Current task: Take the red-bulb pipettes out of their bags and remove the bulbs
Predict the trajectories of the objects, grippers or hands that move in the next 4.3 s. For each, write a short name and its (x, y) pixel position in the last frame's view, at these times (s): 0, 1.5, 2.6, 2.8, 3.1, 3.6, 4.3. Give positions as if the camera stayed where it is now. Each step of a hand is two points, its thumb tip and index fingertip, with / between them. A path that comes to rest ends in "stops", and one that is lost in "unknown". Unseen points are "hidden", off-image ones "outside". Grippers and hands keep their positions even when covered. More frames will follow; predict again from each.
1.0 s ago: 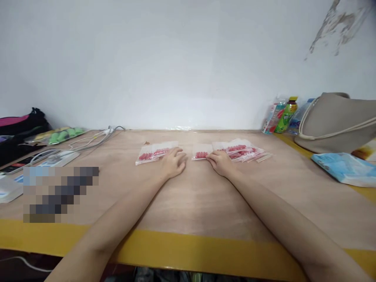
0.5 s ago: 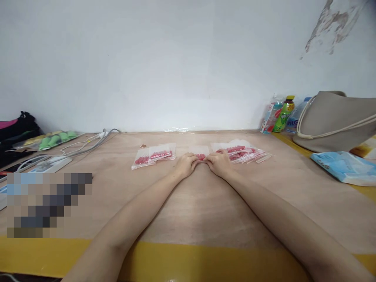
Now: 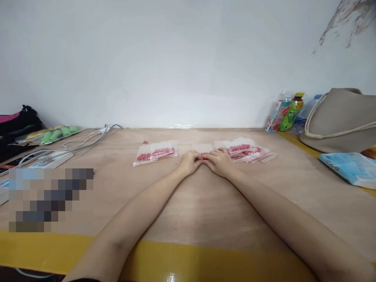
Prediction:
clear zip bag: (201, 153) (204, 155) (202, 160) (201, 161) (199, 162) (201, 163) (199, 160)
bunch of red-bulb pipettes: hidden hidden hidden hidden hidden (207, 159) (223, 141)
left hand: (203, 161)/(202, 161) (211, 172)/(215, 164) (203, 166)/(202, 154) (203, 165)/(202, 154) (200, 168)/(199, 158) (195, 165)/(197, 155) (191, 163)/(194, 157)
right hand: (204, 159)/(202, 158) (217, 150)/(212, 150) (206, 163)/(207, 160) (205, 162)/(206, 158) (203, 167)/(205, 161) (202, 163)/(201, 163) (222, 142)/(221, 141)

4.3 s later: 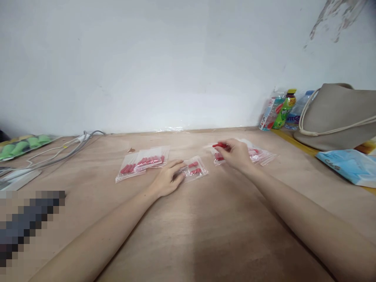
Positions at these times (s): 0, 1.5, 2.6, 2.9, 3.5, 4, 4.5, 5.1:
clear zip bag: (193, 168) (192, 174) (191, 172) (183, 174) (185, 182) stops
bunch of red-bulb pipettes: (219, 146) hidden (210, 163) (210, 163) (210, 163) (208, 166) (205, 165) (205, 161)
bunch of red-bulb pipettes: (194, 168) (196, 173) (204, 165) (214, 149) (211, 148) hidden hidden hidden
left hand: (185, 173)/(188, 165) (185, 180)/(190, 164) (185, 181)/(189, 168) (186, 181)/(175, 179) (190, 178)/(191, 167) stops
right hand: (218, 146)/(216, 145) (203, 173)/(200, 168) (205, 170)/(202, 167) (216, 146)/(214, 143) (216, 154)/(209, 151) (208, 162)/(204, 160) (202, 177)/(200, 161) (201, 166)/(201, 159)

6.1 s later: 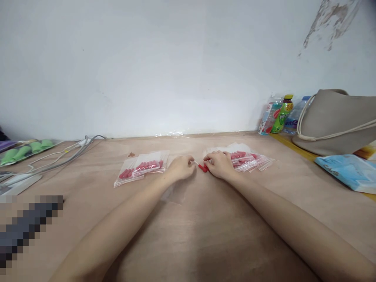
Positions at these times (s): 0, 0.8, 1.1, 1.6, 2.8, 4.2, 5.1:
clear zip bag: (176, 190) (181, 185) (179, 184) (172, 169) (160, 171) stops
clear zip bag: (154, 161) (154, 161) (154, 161) (154, 161) (189, 162) (189, 169) (200, 189)
left hand: (194, 165)/(194, 161) (187, 175)/(191, 169) (176, 173)/(177, 166) (175, 166)/(172, 164) (193, 171)/(198, 164) (192, 180)/(192, 183) (193, 195)/(195, 182)
right hand: (206, 161)/(205, 163) (215, 167)/(215, 167) (205, 174)/(205, 174) (218, 160)/(218, 160) (213, 169)/(212, 170) (198, 178)/(197, 181) (213, 181)/(213, 182)

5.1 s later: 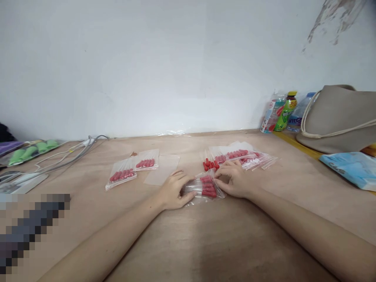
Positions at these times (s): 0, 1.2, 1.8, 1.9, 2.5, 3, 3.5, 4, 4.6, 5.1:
clear zip bag: (203, 187) (203, 190) (203, 188) (203, 187) (202, 187) (202, 188) (200, 190) (200, 187) (205, 193) (198, 201)
bunch of red-bulb pipettes: hidden (210, 180) (232, 150) (230, 145) (214, 163) stops
bunch of red-bulb pipettes: hidden (207, 195) (207, 191) (207, 190) (207, 190) (207, 192) (209, 187) (212, 174) (220, 142) (190, 166)
left hand: (196, 193)/(198, 180) (193, 194)/(195, 184) (194, 195)/(195, 183) (194, 195)/(195, 182) (194, 195)/(196, 183) (191, 192)/(196, 182) (191, 192)/(195, 182) (191, 193)/(196, 177) (194, 202)/(204, 187) (199, 196)/(203, 193)
right hand: (215, 179)/(215, 180) (208, 188)/(209, 184) (233, 149)/(232, 148) (233, 143)/(233, 142) (214, 162)/(210, 161) (213, 190)/(209, 188) (214, 194)/(212, 189) (209, 172)/(210, 171) (223, 143)/(224, 142) (190, 170)/(190, 170)

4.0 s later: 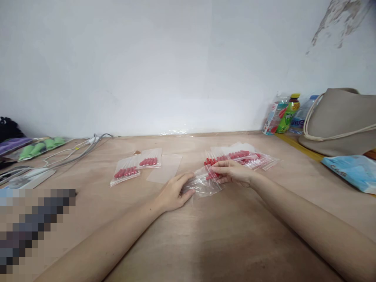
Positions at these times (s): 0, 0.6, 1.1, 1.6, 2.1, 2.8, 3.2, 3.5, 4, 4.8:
clear zip bag: (203, 183) (206, 189) (201, 197) (196, 202) (169, 162) (155, 168) stops
clear zip bag: (150, 158) (150, 158) (150, 158) (150, 158) (150, 158) (148, 153) (158, 157) (177, 163) (172, 183) (179, 190)
bunch of red-bulb pipettes: (214, 173) (223, 142) (192, 165) stops
left hand: (193, 191)/(198, 176) (196, 200)/(206, 186) (201, 194)/(204, 192) (194, 200)/(195, 192) (169, 165)/(169, 160) (147, 154)/(145, 157) unknown
right hand: (211, 171)/(212, 170) (225, 143)/(227, 142) (192, 169)/(192, 169) (197, 161)/(196, 161) (209, 175)/(209, 177) (209, 178)/(209, 180) (209, 179)/(210, 182) (209, 180)/(210, 182) (207, 185)/(207, 184) (202, 188)/(202, 184)

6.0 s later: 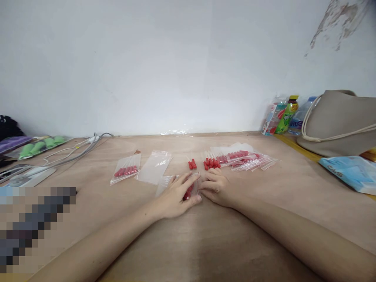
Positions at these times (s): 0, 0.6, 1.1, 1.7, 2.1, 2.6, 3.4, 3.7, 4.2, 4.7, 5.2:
clear zip bag: (179, 189) (185, 192) (190, 190) (191, 193) (191, 192) (190, 194) (189, 191) (190, 190) (187, 193) stops
bunch of red-bulb pipettes: hidden hidden hidden hidden hidden (194, 193) (206, 185) (220, 169) (206, 150) (184, 162) (185, 164)
left hand: (199, 199)/(200, 175) (192, 188)/(194, 191) (187, 200)/(192, 176) (189, 200)/(191, 181) (189, 200)/(190, 180) (188, 198)/(191, 181) (188, 197)/(188, 180) (188, 198)/(189, 180) (183, 167)/(184, 166) (186, 158)/(184, 156) (187, 159)/(186, 154)
right hand: (200, 188)/(201, 192) (204, 188)/(200, 194) (203, 186)/(201, 191) (195, 198)/(196, 191) (201, 191)/(200, 183) (197, 205)/(190, 195) (200, 193)/(196, 188) (216, 171)/(216, 168) (202, 152)/(203, 147) (181, 172)/(182, 160) (188, 164)/(188, 165)

